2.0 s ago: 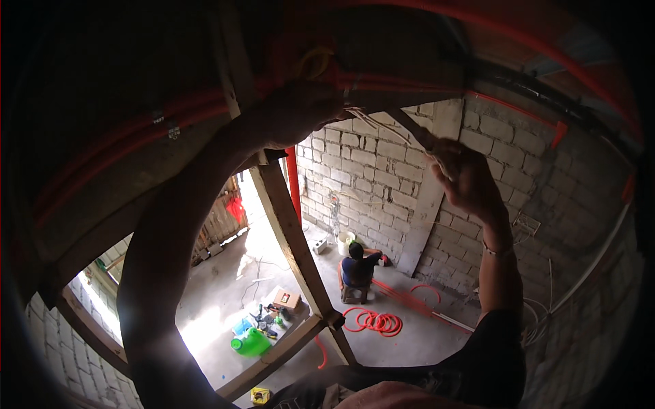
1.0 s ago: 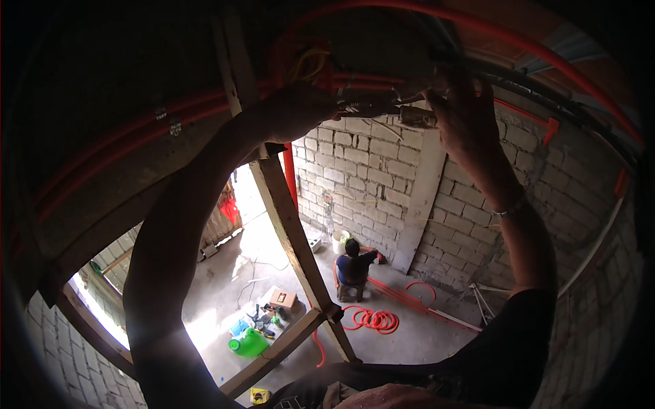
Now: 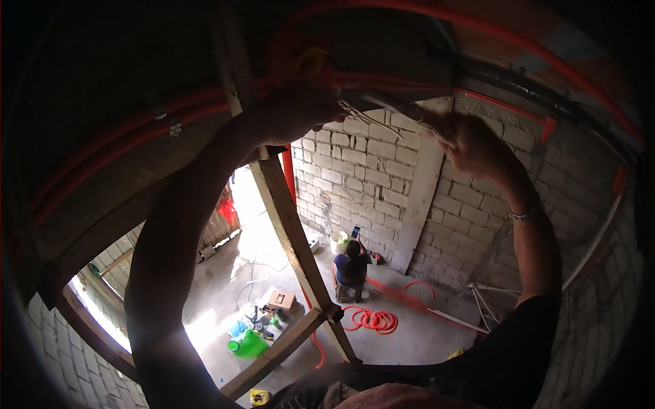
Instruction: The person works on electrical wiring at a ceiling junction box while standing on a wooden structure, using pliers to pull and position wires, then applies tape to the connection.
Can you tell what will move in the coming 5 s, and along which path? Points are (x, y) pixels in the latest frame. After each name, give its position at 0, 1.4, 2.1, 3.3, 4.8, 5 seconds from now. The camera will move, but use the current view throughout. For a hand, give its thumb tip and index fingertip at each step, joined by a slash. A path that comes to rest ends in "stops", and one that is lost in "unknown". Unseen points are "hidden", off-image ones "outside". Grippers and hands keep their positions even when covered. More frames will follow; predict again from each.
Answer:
pliers with cream handles: (418, 115) (402, 106) (395, 104) (396, 108) (377, 173) (392, 179)
left hand: (339, 118)/(343, 116) (333, 111)/(329, 115) (337, 119)/(333, 119) (330, 116)/(334, 114) (327, 132)/(333, 128) (336, 125)/(342, 118)
right hand: (442, 140)/(440, 134) (449, 114)/(433, 87) (438, 105)/(432, 87) (435, 124)/(425, 98) (411, 182)/(401, 210) (427, 209)/(403, 230)

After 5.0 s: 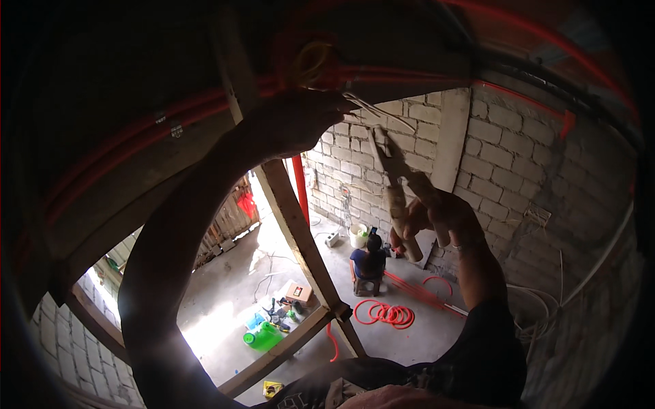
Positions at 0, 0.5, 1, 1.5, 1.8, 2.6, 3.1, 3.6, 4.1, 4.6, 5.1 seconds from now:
pliers with cream handles: (399, 177) (434, 110) (412, 100) (405, 97) (404, 99) (379, 172) (412, 194) (413, 113) (400, 96) (404, 103) (379, 170)
left hand: (339, 122)/(346, 113) (348, 104)/(342, 104) (339, 99)/(338, 96) (339, 104)/(337, 99) (339, 104)/(340, 108) (336, 124)/(342, 118) (339, 106)/(340, 106) (335, 94)/(339, 95) (335, 97)/(335, 102) (333, 108)/(337, 106) (330, 122)/(341, 115)
right hand: (435, 209)/(410, 230) (443, 146)/(441, 134) (459, 120)/(446, 92) (451, 110)/(438, 84) (449, 107)/(437, 83) (410, 190)/(394, 211) (431, 234)/(408, 253) (445, 142)/(437, 118) (454, 115)/(435, 87) (445, 122)/(436, 106) (409, 192)/(382, 215)

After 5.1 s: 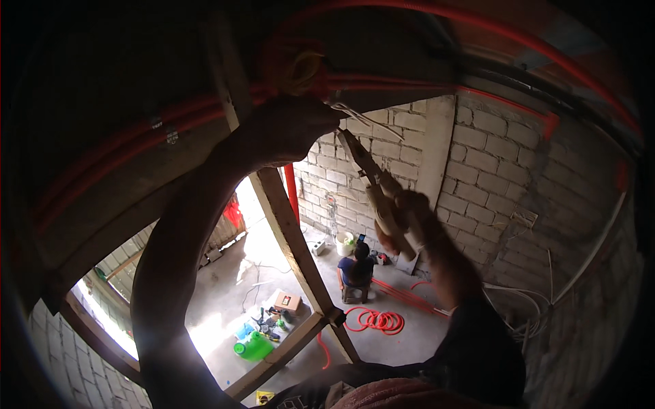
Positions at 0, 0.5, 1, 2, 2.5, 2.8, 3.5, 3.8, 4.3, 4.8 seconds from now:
pliers with cream handles: (374, 177) (348, 267) (334, 295) (348, 311) (333, 316) (332, 304) (368, 280) (362, 287) (352, 311) (361, 258)
left hand: (325, 130)/(336, 123) (328, 125)/(337, 107) (299, 131)/(295, 104) (314, 136)/(308, 126) (302, 144)/(300, 133) (296, 143)/(292, 133) (302, 164)/(295, 143) (349, 267)/(351, 240) (338, 314)/(369, 286) (361, 263)/(359, 247)
right hand: (404, 199)/(377, 221) (347, 293)/(328, 297) (314, 298)/(310, 301) (319, 309)/(311, 307) (317, 316)/(317, 307) (310, 318)/(309, 305) (361, 306)/(347, 318) (359, 318)/(346, 328) (369, 325)/(344, 331) (351, 304)/(359, 267)

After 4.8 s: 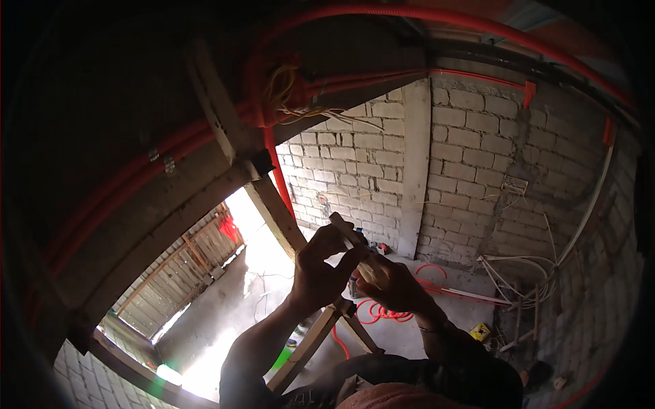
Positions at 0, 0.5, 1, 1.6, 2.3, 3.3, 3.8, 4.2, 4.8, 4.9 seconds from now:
pliers with cream handles: (360, 248) (370, 204) (348, 170) (383, 141) (370, 127) (371, 128) (371, 124) (373, 128) (361, 182) (360, 188)
left hand: (361, 252)/(357, 239) (333, 116)/(327, 107) (318, 120)/(315, 118) (316, 131)/(321, 124) (313, 127)/(316, 125) (314, 126)/(314, 127) (312, 124)/(318, 119) (311, 128)/(316, 128) (302, 145)/(315, 140) (308, 146)/(320, 142)
right hand: (359, 292)/(360, 257) (370, 243)/(366, 239) (341, 214)/(332, 205) (415, 165)/(406, 139) (411, 150)/(400, 121) (409, 143)/(402, 124) (412, 137)/(402, 117) (412, 140)/(407, 129) (398, 199)/(386, 224) (396, 204)/(381, 232)

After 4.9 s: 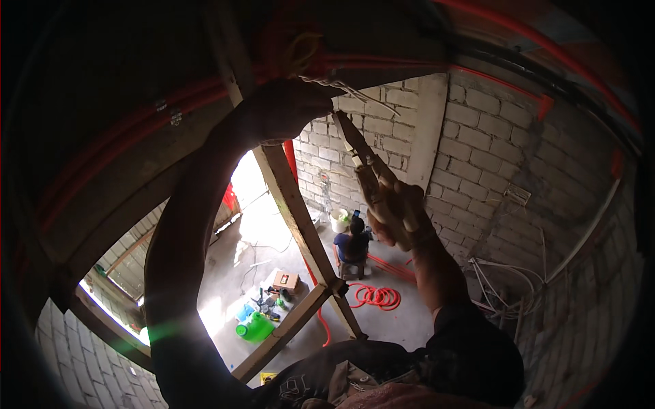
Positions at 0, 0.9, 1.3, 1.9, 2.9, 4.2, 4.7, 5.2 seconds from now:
pliers with cream handles: (367, 161) (351, 123) (345, 119) (344, 104) (351, 111) (350, 105) (349, 107) (344, 112)
left hand: (318, 111)/(331, 109) (325, 87)/(333, 82) (324, 82)/(326, 77) (325, 83)/(328, 78) (327, 87)/(335, 83) (328, 87)/(333, 85) (371, 132)/(348, 107) (368, 138)/(352, 114)
right hand: (402, 183)/(383, 209) (342, 165)/(332, 157) (332, 163)/(331, 144) (331, 146)/(328, 127) (345, 148)/(358, 163) (341, 144)/(348, 148) (342, 153)/(349, 144) (327, 157)/(338, 141)

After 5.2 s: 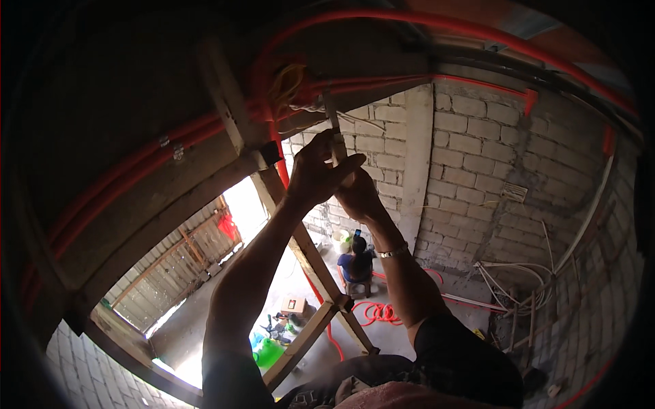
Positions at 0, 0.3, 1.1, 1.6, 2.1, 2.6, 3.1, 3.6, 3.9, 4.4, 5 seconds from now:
pliers with cream handles: (337, 136) (341, 139) (342, 134) (342, 139) (355, 140) (380, 141) (375, 194) (370, 242) (390, 217) (392, 117) (375, 117)
bundle of twisted wires: (318, 109) (318, 109) (327, 109) (324, 110) (325, 110) (337, 111) (336, 112) (334, 113) (327, 113) stops
left hand: (361, 159)/(344, 137) (362, 168)/(344, 137) (325, 120)/(324, 114) (319, 125)/(322, 124) (319, 125)/(325, 117) (319, 124)/(329, 118) (318, 129)/(321, 117) (313, 123)/(316, 108) (316, 126)/(320, 115) (315, 120)/(316, 122) (313, 123)/(316, 126)
right hand: (324, 180)/(334, 164) (331, 180)/(337, 166) (332, 168)/(337, 172) (326, 170)/(331, 175) (352, 170)/(363, 167) (369, 181)/(386, 175) (376, 232)/(372, 237) (399, 279)/(363, 276) (393, 263)/(385, 257) (430, 138)/(419, 118) (417, 126)/(406, 105)

